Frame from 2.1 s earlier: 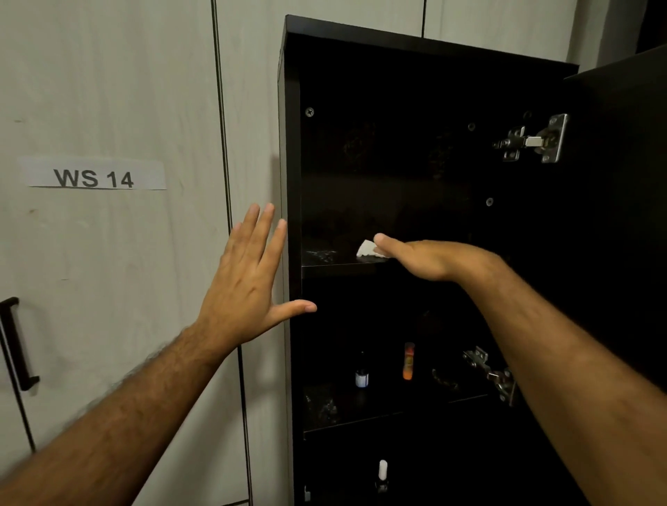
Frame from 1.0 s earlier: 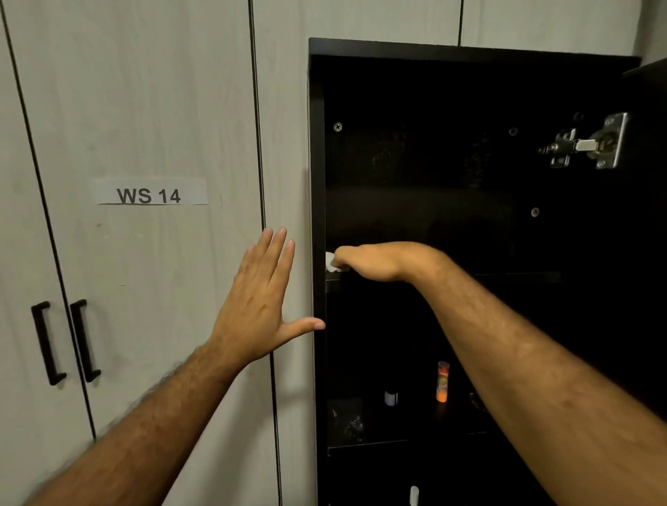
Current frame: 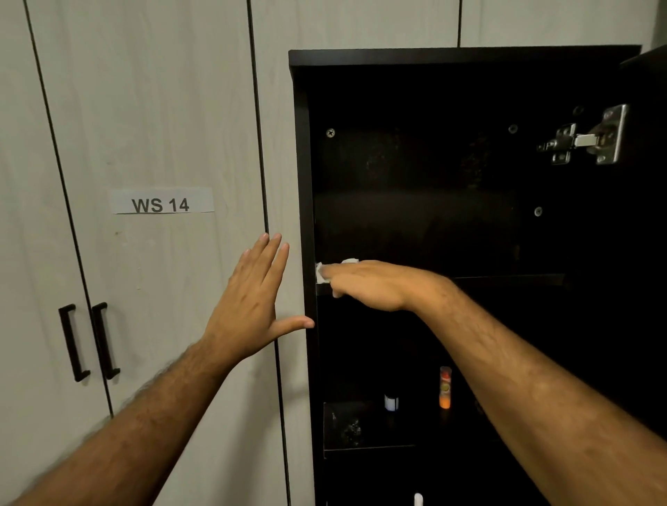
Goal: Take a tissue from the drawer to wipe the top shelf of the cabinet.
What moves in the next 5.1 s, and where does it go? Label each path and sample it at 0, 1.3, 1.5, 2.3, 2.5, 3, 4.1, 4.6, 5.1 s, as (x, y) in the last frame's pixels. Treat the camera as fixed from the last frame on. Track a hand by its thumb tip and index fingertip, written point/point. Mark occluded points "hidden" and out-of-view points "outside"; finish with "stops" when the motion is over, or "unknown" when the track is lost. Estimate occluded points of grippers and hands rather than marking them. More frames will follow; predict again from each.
white tissue: (325, 271) (434, 264) (457, 271) (517, 264) (511, 201) (511, 246) (513, 222) (516, 165) (532, 126)
left hand: (319, 318)/(286, 244) (387, 316)/(356, 225) (411, 323)/(388, 231) (451, 264)/(444, 221) (446, 272)/(440, 228) (446, 297)/(446, 238) (447, 301)/(442, 235) (446, 299)/(439, 229) (446, 297)/(438, 230)
right hand: (330, 288)/(328, 300) (437, 262)/(435, 291) (471, 271)/(467, 287) (522, 263)/(527, 257) (537, 203)/(521, 199) (482, 266)/(512, 246) (492, 255)/(508, 215) (503, 215)/(512, 148) (502, 175)/(539, 106)

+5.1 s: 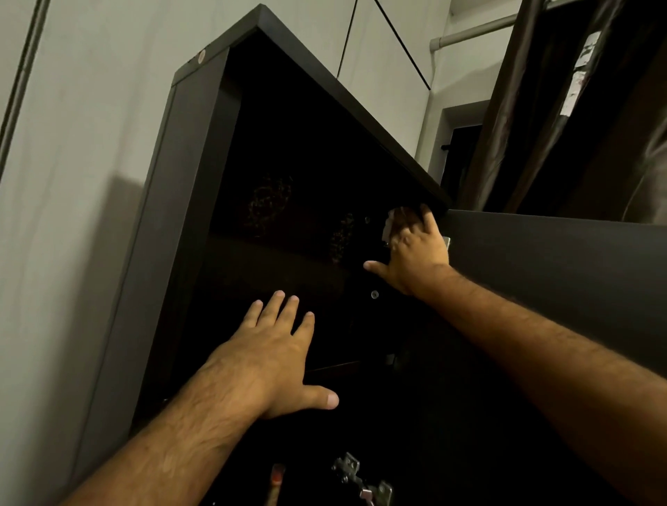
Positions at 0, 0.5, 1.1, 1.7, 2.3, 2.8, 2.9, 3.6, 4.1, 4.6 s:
white tissue: (391, 226) (404, 218) (370, 247) (380, 329) (358, 295) (363, 208) (362, 206) (338, 310) (331, 317) (353, 227)
right hand: (365, 260)/(393, 212) (367, 258)/(405, 216) (355, 286)/(363, 260) (360, 349)/(369, 335) (365, 289)/(365, 299) (349, 227)/(359, 205) (344, 210)/(364, 200) (356, 316)/(348, 306) (330, 329)/(335, 328) (358, 248)/(353, 239)

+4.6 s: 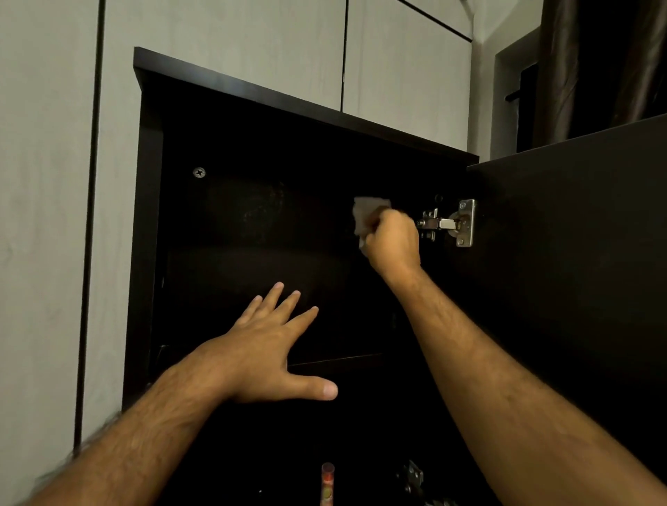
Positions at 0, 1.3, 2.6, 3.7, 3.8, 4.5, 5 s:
white tissue: (368, 215) (354, 196) (340, 279) (315, 187) (309, 194) (277, 266) (292, 321)
left hand: (330, 389)/(322, 304) (332, 391)/(318, 300) (330, 391)/(317, 302) (257, 262)/(233, 189) (248, 261)/(229, 189) (232, 264)/(222, 187) (236, 254)/(221, 181)
right hand: (377, 236)/(372, 227) (365, 214)/(358, 198) (346, 283)/(349, 283) (323, 174)/(318, 184) (314, 183)/(311, 188) (280, 268)/(283, 262) (293, 322)/(296, 325)

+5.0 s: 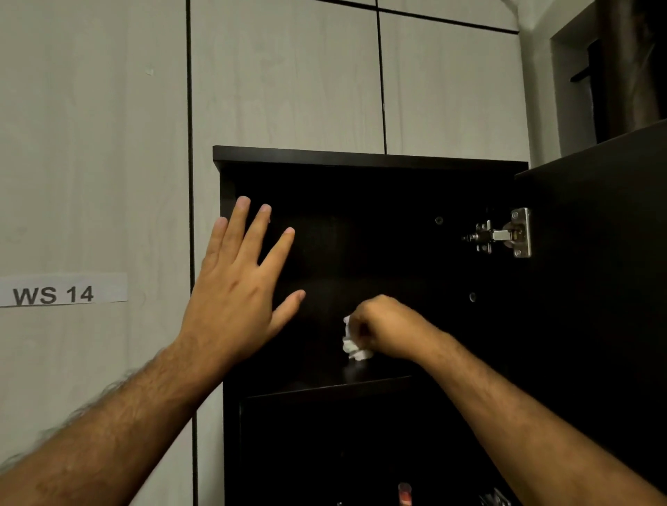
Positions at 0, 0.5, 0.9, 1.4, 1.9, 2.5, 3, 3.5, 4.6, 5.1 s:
white tissue: (354, 341) (316, 281) (365, 213) (309, 255) (335, 226) (319, 243) (340, 259) (303, 339) (317, 268) (285, 208)
left hand: (298, 287)/(281, 228) (307, 293)/(290, 234) (301, 291)/(285, 233) (289, 284)/(273, 225) (294, 283)/(278, 226) (287, 284)/(268, 223) (277, 281)/(258, 219) (281, 288)/(265, 217) (250, 279)/(221, 211) (244, 280)/(209, 215)
right hand: (356, 342)/(359, 345) (317, 281)/(321, 273) (371, 220)/(365, 219) (316, 278)/(312, 272) (341, 240)/(332, 231) (321, 250)/(320, 244) (347, 267)/(342, 265) (313, 341)/(307, 343) (327, 265)/(321, 268) (296, 216)/(286, 206)

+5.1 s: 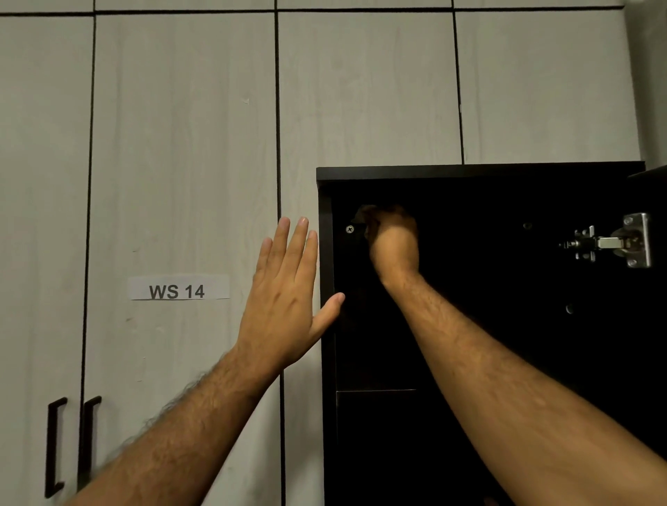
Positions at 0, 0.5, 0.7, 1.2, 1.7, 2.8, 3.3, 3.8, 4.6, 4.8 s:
white tissue: (368, 217) (353, 218) (343, 257) (340, 351) (340, 325) (342, 235) (336, 328) (338, 311) (336, 369) (338, 308)
left hand: (340, 286)/(309, 227) (341, 289)/(310, 233) (335, 291)/(302, 240) (339, 302)/(302, 251) (329, 305)/(291, 257) (332, 266)/(293, 213) (320, 272)/(280, 225) (322, 277)/(283, 230) (324, 277)/(284, 229) (323, 270)/(286, 221)
right hand: (379, 225)/(368, 215) (349, 244)/(339, 240) (353, 269)/(343, 258) (343, 358)/(344, 356) (340, 323)/(339, 329) (349, 253)/(337, 239) (347, 337)/(339, 333) (340, 324)/(336, 318) (339, 377)/(335, 368) (339, 317)/(336, 312)

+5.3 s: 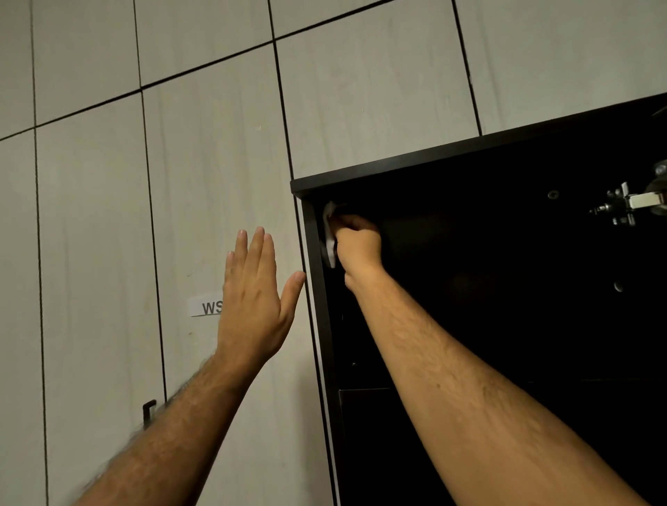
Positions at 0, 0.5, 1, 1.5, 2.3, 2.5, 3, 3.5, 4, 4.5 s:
white tissue: (330, 235) (337, 287) (335, 363) (327, 375) (325, 299) (361, 373) (502, 372) (584, 256) (540, 224) (580, 283)
left hand: (299, 270)/(266, 230) (302, 284)/(270, 247) (297, 283)/(269, 248) (280, 291)/(258, 251) (279, 285)/(259, 244) (296, 279)/(274, 238) (411, 319)/(390, 252) (497, 343)/(482, 298) (502, 361)/(487, 310) (503, 360)/(488, 314)
right hand: (339, 232)/(328, 224) (335, 280)/(330, 281) (334, 375)/(342, 365) (327, 392)/(342, 374) (315, 304)/(332, 300) (357, 386)/(365, 375) (520, 386)/(514, 377) (617, 262)/(601, 256) (565, 231)/(556, 236) (624, 282)/(594, 273)

